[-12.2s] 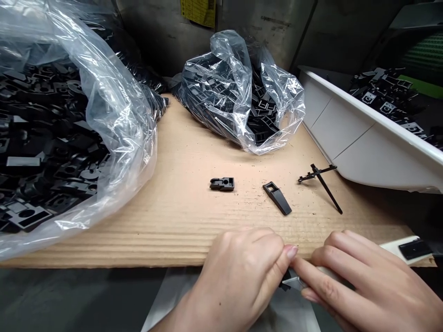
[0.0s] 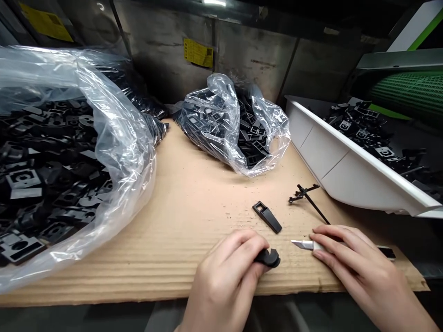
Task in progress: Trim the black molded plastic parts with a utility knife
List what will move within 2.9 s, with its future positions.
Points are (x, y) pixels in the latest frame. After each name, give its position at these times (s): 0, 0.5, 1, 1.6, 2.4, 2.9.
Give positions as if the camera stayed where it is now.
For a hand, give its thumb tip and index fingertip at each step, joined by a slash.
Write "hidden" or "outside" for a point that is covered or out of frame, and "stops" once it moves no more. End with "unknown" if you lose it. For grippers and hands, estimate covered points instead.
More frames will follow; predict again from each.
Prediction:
white utility knife: (343, 249) hidden hidden (310, 267) (313, 268) (325, 259)
black hooked plastic part: (266, 258) (266, 264) (266, 262) (263, 270) (267, 269) (269, 269)
left hand: (252, 259)/(273, 253) (249, 262)/(267, 267) (250, 263)/(267, 268) (255, 271)/(272, 273) (256, 269)/(279, 268) (258, 268)/(275, 271)

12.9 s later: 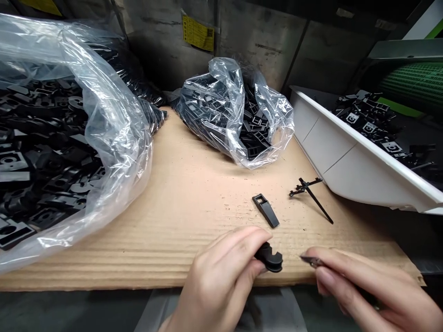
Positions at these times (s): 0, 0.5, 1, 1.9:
black hooked plastic part: (269, 257) (274, 264) (276, 270) (275, 272)
left hand: (254, 259)/(274, 244) (257, 263)/(281, 255) (259, 266)/(283, 259) (273, 278)/(289, 266)

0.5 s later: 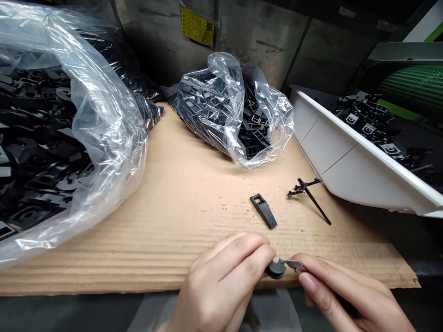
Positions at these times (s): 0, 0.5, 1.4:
left hand: (255, 265)/(280, 258) (257, 270)/(282, 262) (271, 282)/(288, 271)

